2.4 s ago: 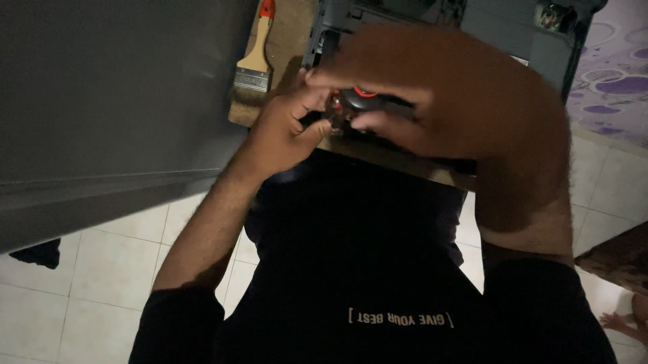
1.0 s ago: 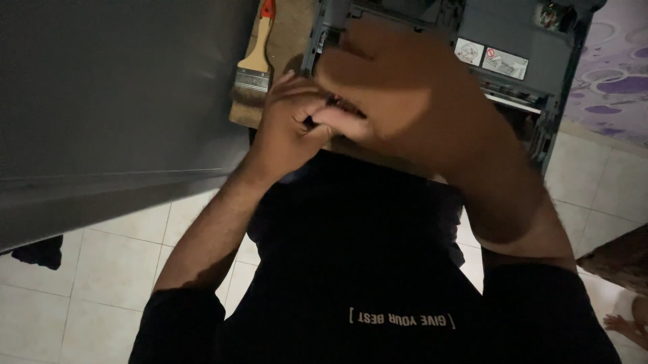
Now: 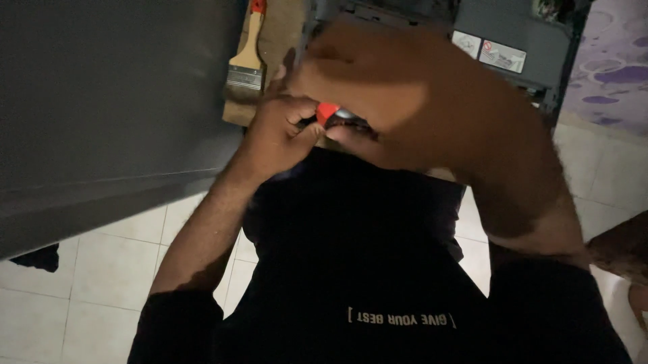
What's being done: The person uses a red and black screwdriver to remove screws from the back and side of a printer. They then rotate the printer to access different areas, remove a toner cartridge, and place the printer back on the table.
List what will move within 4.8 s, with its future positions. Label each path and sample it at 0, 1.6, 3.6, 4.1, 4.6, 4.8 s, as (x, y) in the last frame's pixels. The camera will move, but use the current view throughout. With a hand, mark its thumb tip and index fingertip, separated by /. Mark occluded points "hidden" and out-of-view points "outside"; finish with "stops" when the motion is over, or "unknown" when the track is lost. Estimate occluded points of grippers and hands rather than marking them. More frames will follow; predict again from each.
red and black screwdriver: (336, 115) (296, 15) stops
white and black ribbed paper guide cover: hidden hidden (447, 151) (519, 159) outside outside
left hand: (321, 120)/(309, 132) (245, 48)/(213, 78) unknown
right hand: (317, 120)/(308, 94) outside (439, 154)/(440, 156) (511, 162)/(513, 164) outside (618, 210)/(634, 216)

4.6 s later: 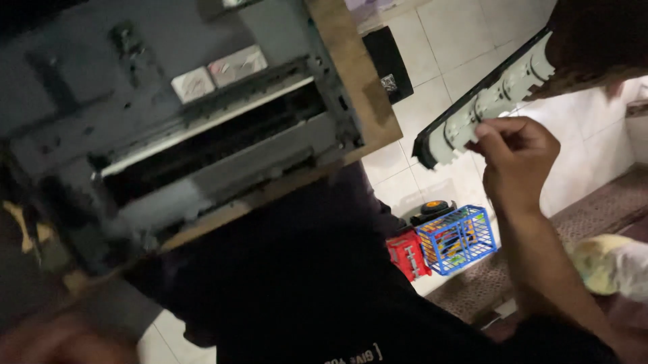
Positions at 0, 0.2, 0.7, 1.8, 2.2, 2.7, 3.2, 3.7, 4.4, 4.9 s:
white and black ribbed paper guide cover: (486, 103) (458, 153) (272, 284) (300, 223) (301, 213) (318, 226) (313, 214) (254, 233) (247, 248) (242, 247)
left hand: (184, 343)/(185, 326) (306, 321)/(297, 237) (210, 319)/(225, 293) (209, 272)/(231, 244) (216, 257)/(234, 236) (243, 285)/(235, 239) (228, 264)/(233, 234) (213, 262)/(210, 237) (213, 260)/(205, 231) (201, 262)/(216, 259)
right hand: (480, 126)/(483, 130) (431, 201)/(445, 203) (368, 291)/(382, 264) (368, 208)/(361, 213) (367, 193)/(359, 210) (370, 204)/(366, 198) (379, 207)/(380, 206) (228, 301)/(159, 260) (209, 312)/(170, 260) (228, 295)/(179, 258)

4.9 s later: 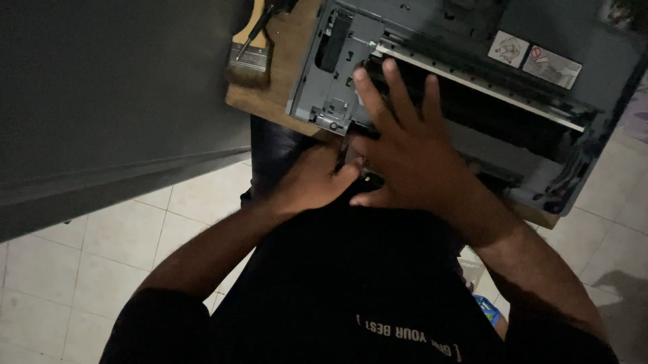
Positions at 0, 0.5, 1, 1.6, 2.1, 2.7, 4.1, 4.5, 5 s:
gray and black printer: (481, 49) (481, 49) (481, 49) (481, 49) (481, 49) (502, 31) (514, 80) (535, 77) (523, 81)
white and black ribbed paper guide cover: (380, 172) (375, 171) (392, 165) (422, 153) (422, 153) (422, 153) (498, 212) (512, 214) (543, 206)
left hand: (358, 160)/(359, 166) (354, 159)/(350, 175) (352, 153)/(346, 169) (351, 155)/(355, 153) (292, 97)/(292, 66) (334, 90)/(309, 50) (379, 225)/(358, 135) outside outside
right hand: (360, 204)/(356, 144) (360, 199)/(360, 140) (394, 208)/(379, 124) (461, 177)/(522, 110) outside (564, 188)/(608, 153) outside (596, 224)/(644, 218) (593, 177)/outside

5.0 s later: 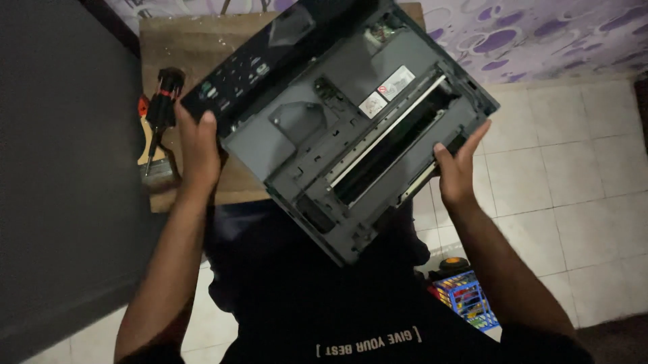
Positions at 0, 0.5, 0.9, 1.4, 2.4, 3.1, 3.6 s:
gray and black printer: (342, 113) (340, 144) (338, 146) (339, 149) (318, 135) (340, 142) (339, 170)
white and black ribbed paper guide cover: (418, 182) (452, 139) (442, 140) (450, 148) (418, 80) (346, 40) (316, 67)
left hand: (209, 109)/(179, 93) (213, 245)/(222, 213) (186, 199)/(203, 192) (255, 51)/(243, 10) (203, 78)/(176, 53) (242, 222)/(203, 192) (219, 232)/(179, 169)
right hand: (442, 144)/(490, 123) (439, 109)/(459, 84) (439, 116)/(441, 84) (453, 235)/(462, 200) (467, 139)/(453, 119) (443, 31)/(445, 45) (446, 75)/(442, 59)

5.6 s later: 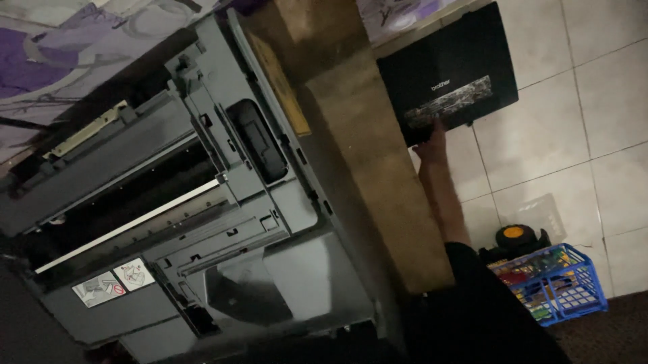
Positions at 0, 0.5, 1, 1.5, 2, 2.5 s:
black Brother scanner lid: (446, 79) (433, 85) (474, 91) (627, 108) (588, 158) hidden
right hand: (413, 128)/(425, 117) (395, 130)/(411, 114) (445, 130)/(449, 116) outside unknown

